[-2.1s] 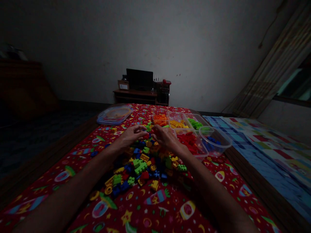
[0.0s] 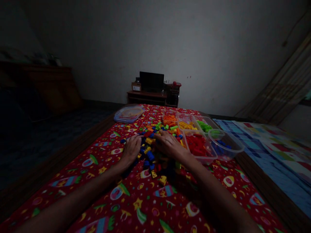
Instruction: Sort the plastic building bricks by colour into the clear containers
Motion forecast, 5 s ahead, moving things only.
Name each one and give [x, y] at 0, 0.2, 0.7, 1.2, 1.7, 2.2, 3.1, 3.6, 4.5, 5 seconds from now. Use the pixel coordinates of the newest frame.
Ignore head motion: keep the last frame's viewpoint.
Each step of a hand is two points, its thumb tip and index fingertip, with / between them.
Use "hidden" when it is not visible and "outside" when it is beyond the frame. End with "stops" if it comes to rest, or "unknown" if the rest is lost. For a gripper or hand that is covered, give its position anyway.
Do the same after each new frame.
pile of mixed-colour building bricks: [155, 150] [157, 152] [160, 153] stops
handful of yellow bricks: hidden hidden hidden hidden hidden [172, 136] [168, 132] [180, 120] hidden hidden
left hand: [140, 139]/[144, 138] [149, 134]/[154, 133] [157, 135]/[158, 133] [158, 133]/[160, 129] [160, 135]/[166, 130] [167, 147]/[172, 144] [167, 131]/[165, 139] [156, 120]/[152, 114] [158, 145]/[159, 144] [155, 142]/[159, 138]
right hand: [157, 144]/[153, 138] [162, 140]/[161, 134] [173, 131]/[169, 131] [179, 132]/[178, 136] [173, 140]/[168, 138] [174, 142]/[174, 138] [161, 138]/[160, 129] [177, 124]/[178, 119] [172, 154]/[169, 151] [176, 140]/[175, 143]

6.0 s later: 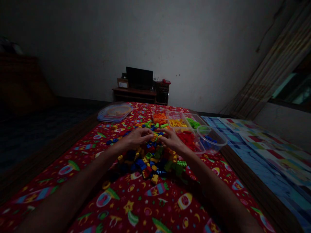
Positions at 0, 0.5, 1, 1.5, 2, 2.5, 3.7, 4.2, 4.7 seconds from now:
handful of red bricks: hidden hidden hidden hidden hidden [168, 135] [171, 130] [187, 137] hidden
left hand: [155, 135]/[153, 138] [160, 134]/[153, 129] [141, 126]/[142, 126] [139, 151]/[141, 149] [141, 148]/[143, 148] [147, 150]/[148, 148] [158, 132]/[156, 128] [126, 127]/[127, 126] [139, 131]/[137, 128]
right hand: [158, 139]/[156, 132] [153, 142]/[151, 139] [177, 113]/[177, 113] [153, 145]/[150, 144] [158, 146]/[154, 144] [170, 137]/[167, 137] [170, 134]/[168, 134] [187, 122]/[184, 123] [169, 137]/[166, 138]

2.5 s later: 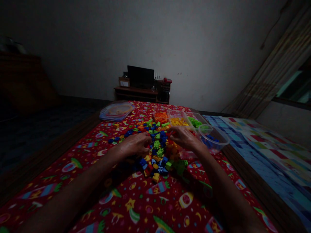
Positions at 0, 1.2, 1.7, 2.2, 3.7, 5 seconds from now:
handful of red bricks: [170, 134] [173, 129] [188, 136] hidden hidden hidden
left hand: [148, 149]/[149, 147] [159, 130]/[157, 127] [128, 125]/[128, 125] [140, 129]/[138, 126] [129, 153]/[131, 145] [133, 137]/[132, 138]
right hand: [171, 136]/[168, 136] [171, 133]/[169, 133] [189, 121]/[185, 122] [170, 136]/[167, 137] [158, 136]/[154, 135] [148, 133]/[149, 133]

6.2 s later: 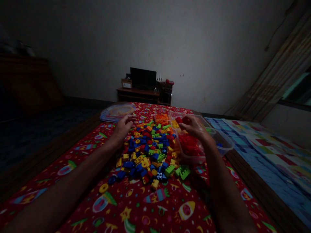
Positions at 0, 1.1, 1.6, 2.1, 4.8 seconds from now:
left hand: [135, 123]/[138, 119] [143, 135]/[142, 136] [138, 134]/[140, 130] [149, 132]/[150, 127] [155, 121]/[155, 122]
right hand: [180, 124]/[181, 126] [159, 130]/[155, 132] [148, 134]/[146, 133] [151, 130]/[146, 128] [170, 131]/[167, 133]

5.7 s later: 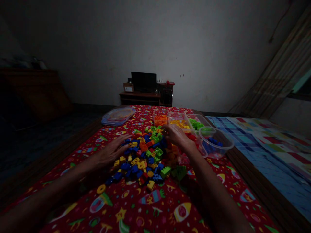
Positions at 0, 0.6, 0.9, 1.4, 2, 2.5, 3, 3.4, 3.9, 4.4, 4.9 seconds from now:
handful of green bricks: hidden [159, 136] [168, 127] [159, 137] [158, 131] [183, 119] [197, 124] hidden hidden hidden hidden
left hand: [129, 146]/[132, 137] [147, 136]/[151, 133] [150, 140]/[154, 138] [153, 140]/[150, 140] [154, 130]/[153, 134] [148, 122]/[148, 130] [152, 132]/[154, 134] [154, 152]/[159, 150] [145, 149]/[149, 149] [149, 148]/[150, 147] [155, 140]/[157, 134]
right hand: [164, 134]/[161, 132] [158, 141]/[154, 137] [164, 130]/[161, 128] [159, 142]/[157, 139] [154, 137]/[154, 130] [179, 123]/[178, 121] [193, 110]/[192, 108] [163, 146]/[163, 149] [161, 150]/[159, 147] unknown

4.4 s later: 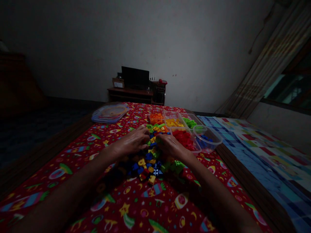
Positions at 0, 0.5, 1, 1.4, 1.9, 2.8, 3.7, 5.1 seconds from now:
handful of green bricks: hidden [157, 138] [193, 117] hidden hidden hidden hidden hidden
handful of green bricks: hidden hidden hidden hidden hidden [154, 137] [191, 115] hidden
left hand: [148, 145]/[148, 144] [155, 137]/[155, 131] [152, 151]/[152, 155] [152, 148]/[154, 144] [149, 141]/[149, 138] [153, 143]/[154, 136] [142, 125]/[143, 126] [144, 132]/[148, 133]

